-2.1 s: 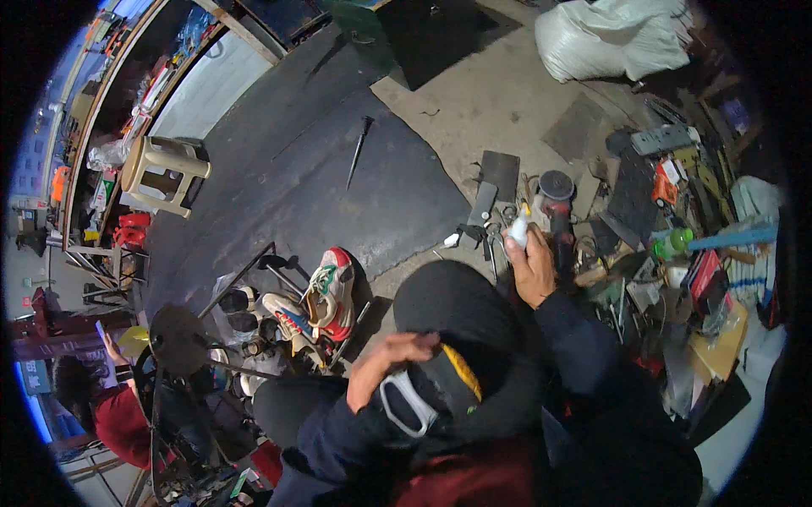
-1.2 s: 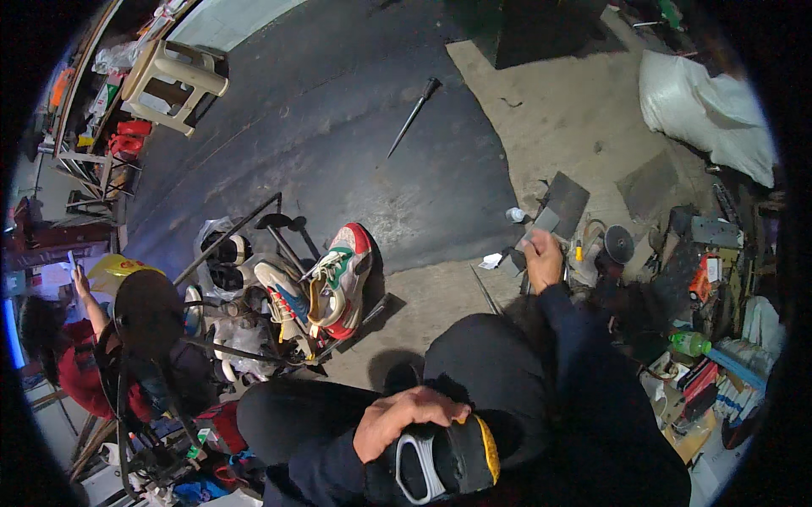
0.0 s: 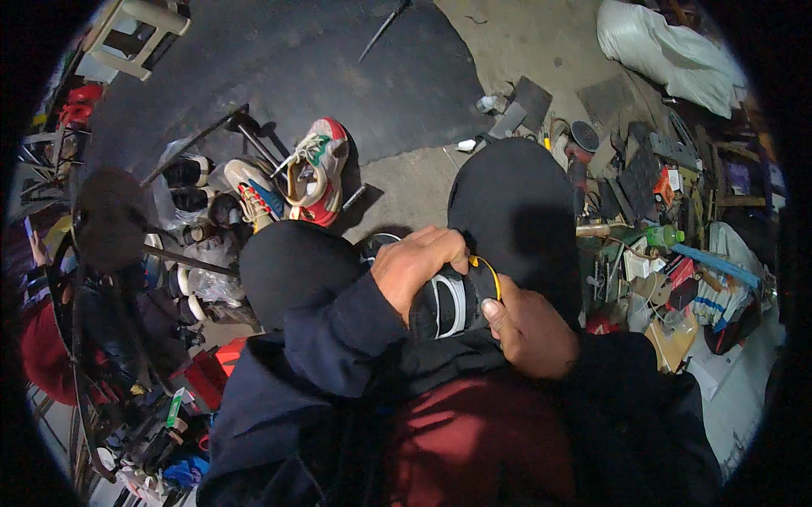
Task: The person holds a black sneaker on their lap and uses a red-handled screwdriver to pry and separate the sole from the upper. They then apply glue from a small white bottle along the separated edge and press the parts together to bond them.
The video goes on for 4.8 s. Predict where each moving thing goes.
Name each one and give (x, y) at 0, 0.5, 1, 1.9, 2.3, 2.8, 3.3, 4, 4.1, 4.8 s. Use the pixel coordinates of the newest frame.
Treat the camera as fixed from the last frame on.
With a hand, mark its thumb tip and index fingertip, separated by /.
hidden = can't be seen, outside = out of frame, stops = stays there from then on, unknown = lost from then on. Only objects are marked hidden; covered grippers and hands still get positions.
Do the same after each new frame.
black sneaker with yellow sole and gray heel trim: (457, 300) (434, 306) (438, 300) (432, 281) (434, 287) (441, 284) (440, 280) (439, 279) stops
left hand: (455, 297)/(459, 264) (401, 369)/(415, 332) (468, 347)/(460, 313) (456, 311)/(445, 296) (452, 315)/(443, 304) (458, 314)/(449, 303) (459, 304)/(448, 296) (458, 306)/(448, 297) (456, 310)/(447, 294) (441, 311)/(441, 285)
right hand: (484, 304)/(488, 297) (481, 319)/(479, 299) (476, 302)/(472, 295) (461, 289)/(469, 287) (460, 296)/(486, 310) (465, 288)/(473, 304) (463, 282)/(474, 296) (458, 281)/(465, 290) (456, 281)/(455, 278) (455, 291)/(472, 294)

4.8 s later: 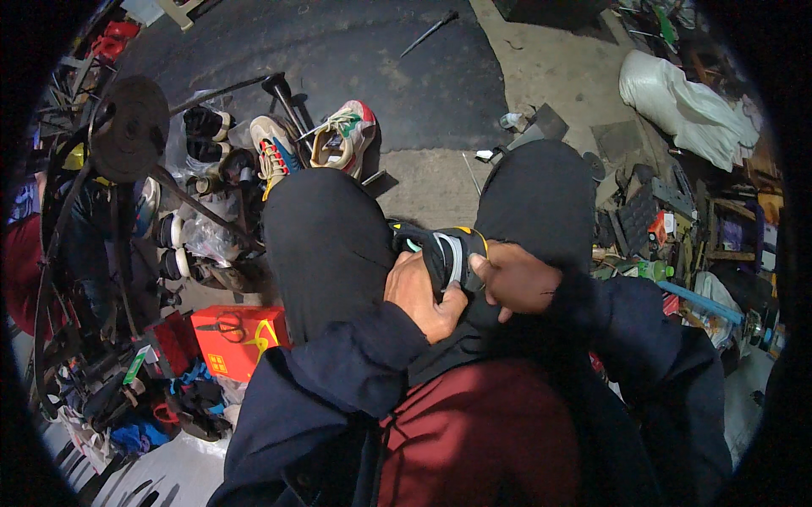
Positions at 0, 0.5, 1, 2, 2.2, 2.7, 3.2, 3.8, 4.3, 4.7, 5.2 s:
black sneaker with yellow sole and gray heel trim: (448, 255) (446, 252) (439, 244) (417, 204) (444, 192) (475, 223) (477, 220) (473, 221) (477, 230) (476, 227) (468, 234)
small white glue bottle: (511, 122) (511, 122) (511, 122) (499, 111) (532, 105) (537, 217) (541, 223) (533, 219) (532, 247) (530, 238) (515, 249)
left hand: (453, 288)/(457, 262) (450, 284)/(454, 264) (443, 271)/(445, 255) (417, 207)/(430, 205) (444, 193)/(455, 199) (482, 225)/(476, 239) (484, 230)/(480, 232) (482, 234)/(481, 233) (485, 237)/(487, 233) (483, 245)/(486, 239) (471, 263)/(472, 243)
right hand: (466, 274)/(478, 283) (474, 256)/(472, 269) (469, 247)/(464, 259) (500, 101)/(504, 104) (515, 93)/(523, 109) (527, 186)/(536, 200) (525, 193)/(531, 214) (508, 199)/(518, 216) (504, 223)/(513, 232) (505, 211)/(514, 227) (499, 224)/(512, 236)

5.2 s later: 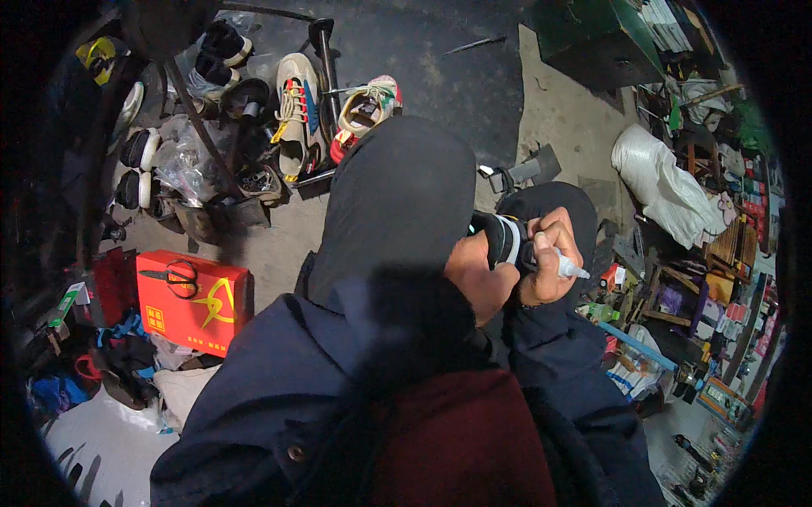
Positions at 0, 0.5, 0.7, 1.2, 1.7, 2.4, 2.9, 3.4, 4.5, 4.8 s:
black sneaker with yellow sole and gray heel trim: (504, 240) (500, 233) (500, 233) (496, 231) (488, 232) (481, 231) (492, 233) stops
small white glue bottle: (558, 264) (552, 246) (552, 247) (548, 243) (539, 242) (533, 243) (550, 241) (558, 236) stops
left hand: (501, 266)/(504, 248) (494, 265)/(501, 235) (496, 263)/(505, 239) (490, 261)/(500, 239) (487, 257)/(499, 233) (480, 258)/(498, 232) (490, 261)/(500, 244) (489, 261)/(498, 241) stops
right hand: (541, 239)/(541, 252) (528, 220)/(532, 237) (527, 219)/(531, 237) (522, 216)/(529, 232) (516, 218)/(525, 232) (513, 220)/(518, 232) (526, 218)/(531, 236) (538, 213)/(540, 233) (550, 207)/(538, 225) (550, 204)/(538, 221)

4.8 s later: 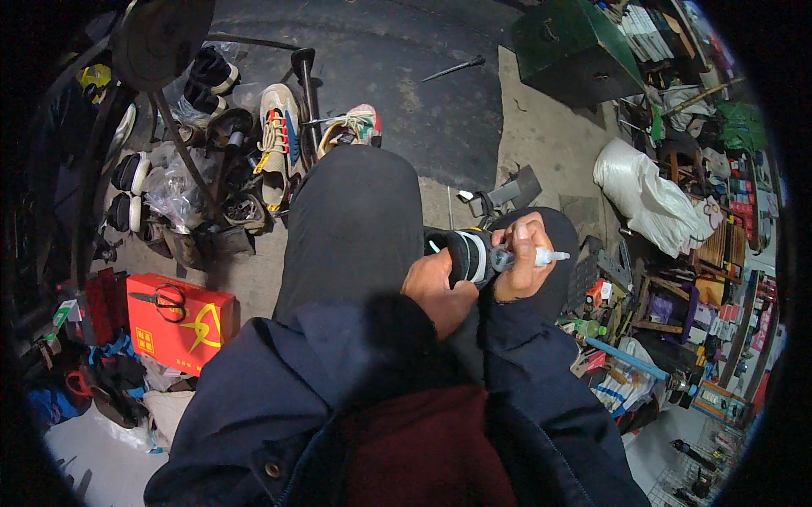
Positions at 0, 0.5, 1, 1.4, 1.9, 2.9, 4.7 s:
black sneaker with yellow sole and gray heel trim: (468, 255) (466, 264) (467, 260) (467, 261) (467, 262) (468, 267) (471, 276)
small white glue bottle: (533, 257) (531, 263) (530, 260) (530, 267) (526, 259) (530, 280) (528, 295)
left hand: (466, 283)/(473, 262) (468, 290)/(474, 273) (469, 279)/(473, 273) (470, 278)/(472, 271) (472, 282)/(470, 274) (471, 288)/(468, 277) (480, 285)/(471, 289)
right hand: (521, 227)/(510, 245) (509, 240)/(509, 260) (512, 237)/(508, 257) (506, 246)/(506, 263) (500, 241)/(504, 262) (505, 258)/(506, 274) (531, 256)/(520, 282)

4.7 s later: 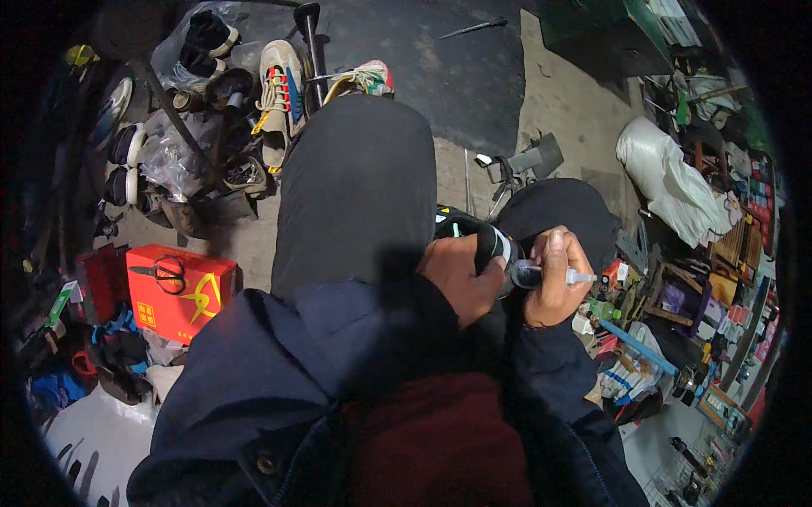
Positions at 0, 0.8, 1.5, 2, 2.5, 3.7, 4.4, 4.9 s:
black sneaker with yellow sole and gray heel trim: (490, 248) (481, 254) (477, 235) (473, 237) (460, 239) (477, 237) stops
small white glue bottle: (552, 275) (546, 271) (533, 236) (534, 241) (512, 234) (533, 230) (535, 229) (540, 234)
left hand: (500, 259)/(489, 263) (485, 282)/(483, 269) (476, 263)/(478, 242) (477, 266)/(481, 254) (463, 264)/(471, 255) (480, 261)/(481, 256) (480, 260)/(483, 259) (481, 266)/(483, 260)
right hand: (559, 232)/(543, 260) (543, 232)/(526, 257) (507, 204)/(506, 227) (507, 206)/(508, 231) (488, 206)/(496, 227) (505, 201)/(510, 228) (509, 200)/(513, 230) (516, 202)/(513, 231)

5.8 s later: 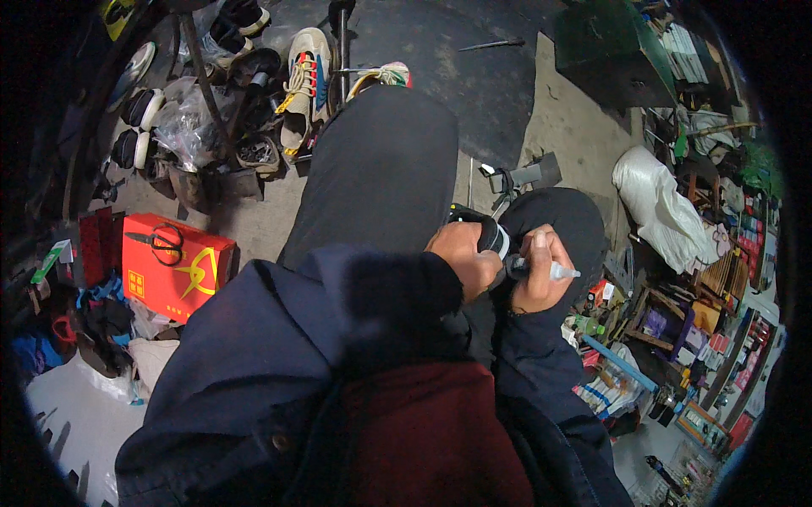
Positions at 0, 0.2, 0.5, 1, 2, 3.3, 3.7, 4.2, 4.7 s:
black sneaker with yellow sole and gray heel trim: (490, 238) (491, 238) (492, 240) (485, 235) (480, 225) (477, 218) (478, 216) stops
small white glue bottle: (548, 270) (548, 279) (547, 285) (535, 266) (540, 250) (528, 236) (527, 235) (526, 235) (533, 236)
left hand: (491, 259)/(486, 262) (491, 258)/(487, 263) (489, 258)/(487, 262) (482, 256)/(485, 257) (486, 253)/(485, 245) (478, 237)/(483, 233) stops
right hand: (540, 234)/(528, 258) (545, 244)/(528, 261) (539, 249)/(526, 269) (518, 230)/(512, 249) (526, 216)/(516, 238) (511, 206)/(506, 224) stops

